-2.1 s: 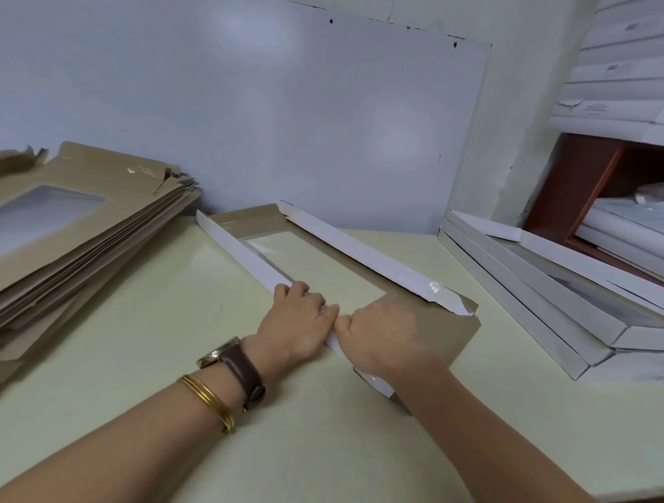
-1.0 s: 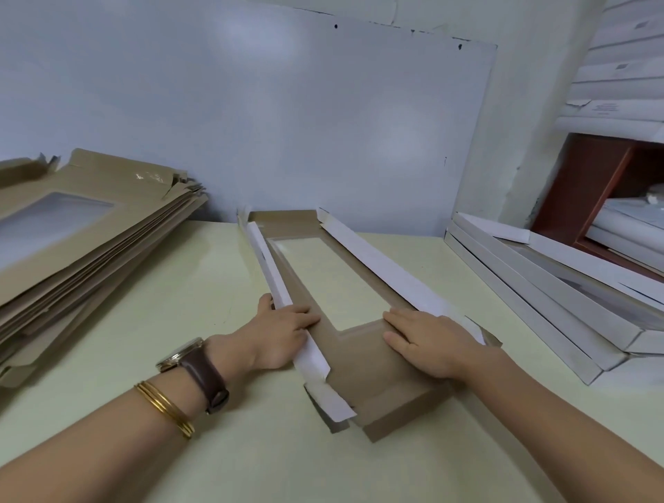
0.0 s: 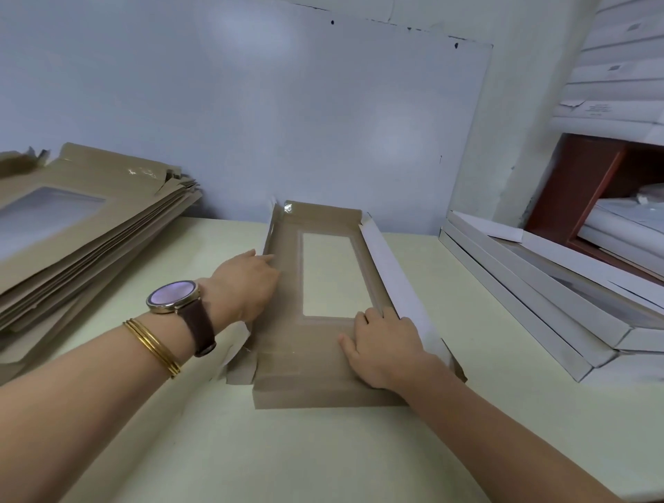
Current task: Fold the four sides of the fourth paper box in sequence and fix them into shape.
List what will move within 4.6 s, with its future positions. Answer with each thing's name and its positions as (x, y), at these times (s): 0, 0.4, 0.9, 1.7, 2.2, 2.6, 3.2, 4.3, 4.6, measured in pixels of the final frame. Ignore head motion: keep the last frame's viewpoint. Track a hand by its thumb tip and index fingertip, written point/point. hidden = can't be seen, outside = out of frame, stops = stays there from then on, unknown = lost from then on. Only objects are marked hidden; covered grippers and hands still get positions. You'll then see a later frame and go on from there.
left hand: (255, 286)/(262, 286) (261, 313)/(272, 318) (287, 347)/(288, 329) (281, 381)/(301, 345) (277, 329)/(255, 346) (276, 323)/(277, 302) (335, 341)/(335, 306) (309, 327)/(283, 293) (311, 326)/(293, 313)
right hand: (345, 328)/(363, 326) (345, 333)/(365, 326) (407, 336)/(410, 354) (471, 373)/(442, 361) (421, 343)/(432, 349) (405, 333)/(415, 317) (329, 344)/(336, 310) (393, 324)/(417, 314) (395, 319)/(400, 336)

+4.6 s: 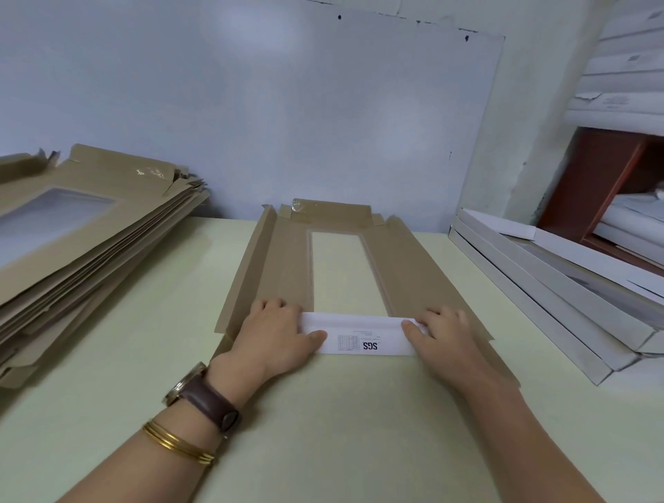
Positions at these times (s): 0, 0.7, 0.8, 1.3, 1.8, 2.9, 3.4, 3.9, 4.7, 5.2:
left hand: (321, 328)/(303, 314) (305, 318)/(307, 294) (305, 332)/(315, 307) (356, 377)/(354, 329) (357, 386)/(328, 327) (331, 365)/(293, 308) (314, 331)/(304, 339) (293, 317)/(303, 316) (347, 336)/(334, 305) (349, 343)/(309, 299)
right hand: (407, 320)/(412, 338) (424, 332)/(420, 302) (425, 345)/(415, 310) (342, 375)/(352, 329) (394, 380)/(398, 329) (405, 362)/(418, 321) (417, 338)/(417, 353) (408, 322)/(402, 321) (340, 335)/(348, 309) (368, 331)/(379, 305)

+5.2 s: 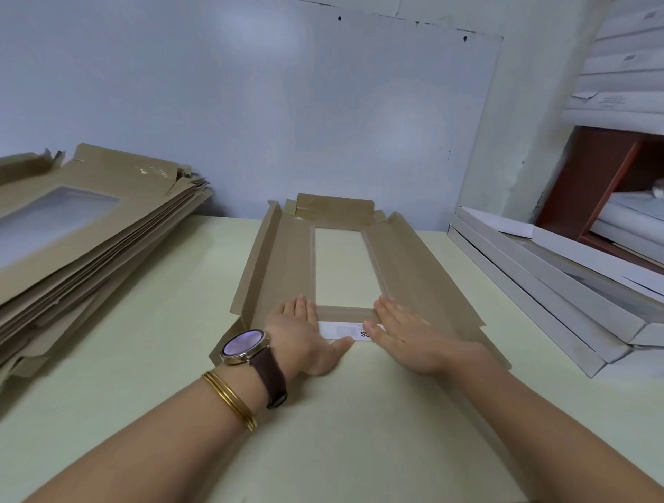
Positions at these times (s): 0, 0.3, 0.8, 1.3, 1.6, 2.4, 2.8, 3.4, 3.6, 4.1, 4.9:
brown and white cardboard box blank with window: (347, 272) (346, 272) (347, 272) (348, 275) (347, 280) (338, 284) (331, 289) (342, 302) (355, 311) (351, 303) (360, 292)
left hand: (348, 336)/(309, 294) (346, 337)/(302, 295) (341, 336)/(303, 297) (311, 316)/(305, 318) (337, 316)/(330, 336) (341, 344)/(311, 305) (315, 349)/(301, 301) (260, 352)/(292, 304) (246, 341)/(290, 301) (290, 307)/(310, 290) (347, 342)/(330, 297)
right hand: (367, 325)/(378, 301) (376, 324)/(388, 300) (415, 327)/(428, 300) (402, 331)/(406, 308) (364, 344)/(388, 332) (354, 309)/(363, 330) (392, 298)/(387, 284) (402, 301)/(402, 284) (402, 322)/(401, 293) (379, 323)/(403, 297) (369, 311)/(385, 310)

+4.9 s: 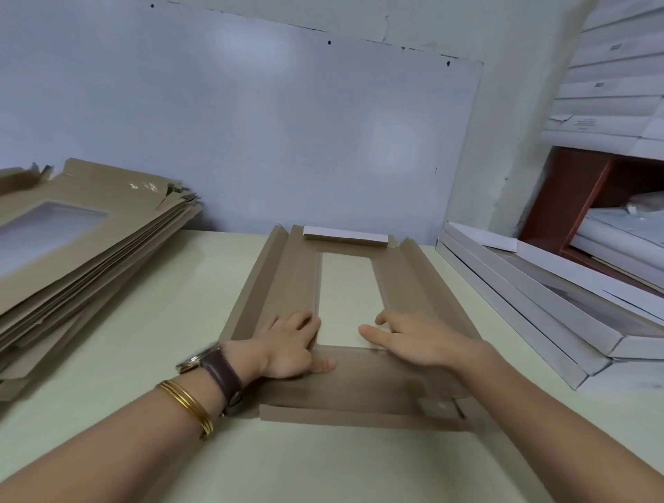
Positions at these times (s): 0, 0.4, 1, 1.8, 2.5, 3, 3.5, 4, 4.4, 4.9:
brown and white cardboard box blank with window: (350, 307) (352, 308) (349, 295) stops
left hand: (337, 358)/(320, 312) (336, 358)/(331, 350) (323, 413)/(328, 341) (314, 356)/(310, 341) (322, 343)/(336, 306) (339, 355)/(338, 319) (348, 361)/(316, 319) (346, 362)/(313, 319) (334, 331)/(318, 348) (293, 315)/(296, 297)
right hand: (359, 326)/(375, 325) (405, 430)/(382, 354) (400, 387)/(385, 349) (411, 367)/(405, 347) (386, 333)/(381, 291) (332, 350)/(342, 324) (365, 362)/(389, 328) (380, 365)/(417, 328) (408, 321)/(419, 352) (426, 326)/(438, 309)

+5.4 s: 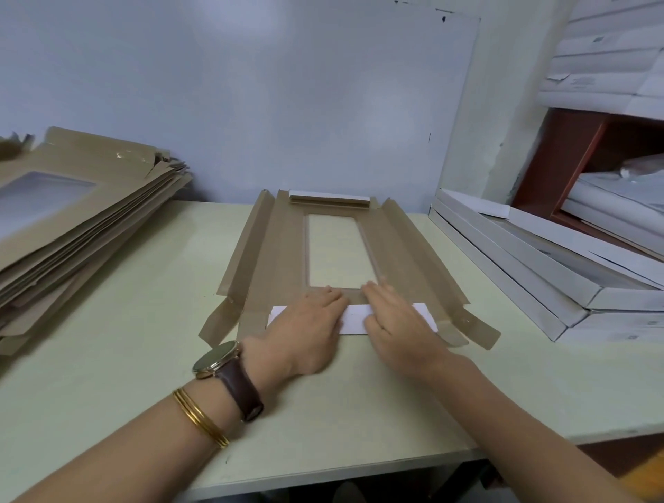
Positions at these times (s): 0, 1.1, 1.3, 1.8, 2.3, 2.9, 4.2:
left hand: (342, 313)/(351, 296) (336, 344)/(291, 287) (323, 340)/(285, 307) (313, 326)/(298, 333) (307, 299)/(289, 313) (303, 291)/(292, 301) (339, 316)/(309, 283)
right hand: (368, 307)/(363, 279) (388, 336)/(400, 299) (385, 336)/(401, 298) (397, 329)/(391, 304) (399, 311)/(418, 322) (421, 309)/(425, 316) (362, 315)/(379, 289)

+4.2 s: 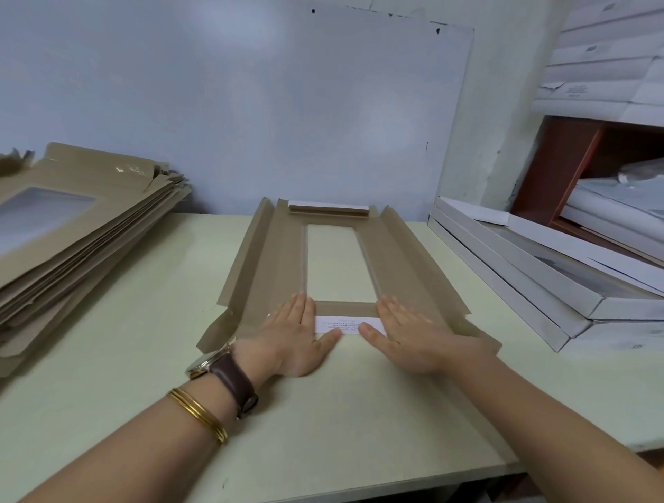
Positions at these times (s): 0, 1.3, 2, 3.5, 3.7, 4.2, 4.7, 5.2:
left hand: (338, 329)/(307, 296) (311, 337)/(314, 312) (296, 351)/(277, 356) (283, 347)/(271, 308) (278, 349)/(265, 337) (295, 344)/(268, 338) (305, 354)/(272, 334) (270, 354)/(270, 343)
right hand: (362, 328)/(379, 300) (415, 338)/(399, 322) (421, 349)/(421, 347) (416, 350)/(415, 327) (421, 351)/(428, 334) (392, 327)/(423, 342) (408, 319)/(430, 343) (441, 352)/(412, 341)

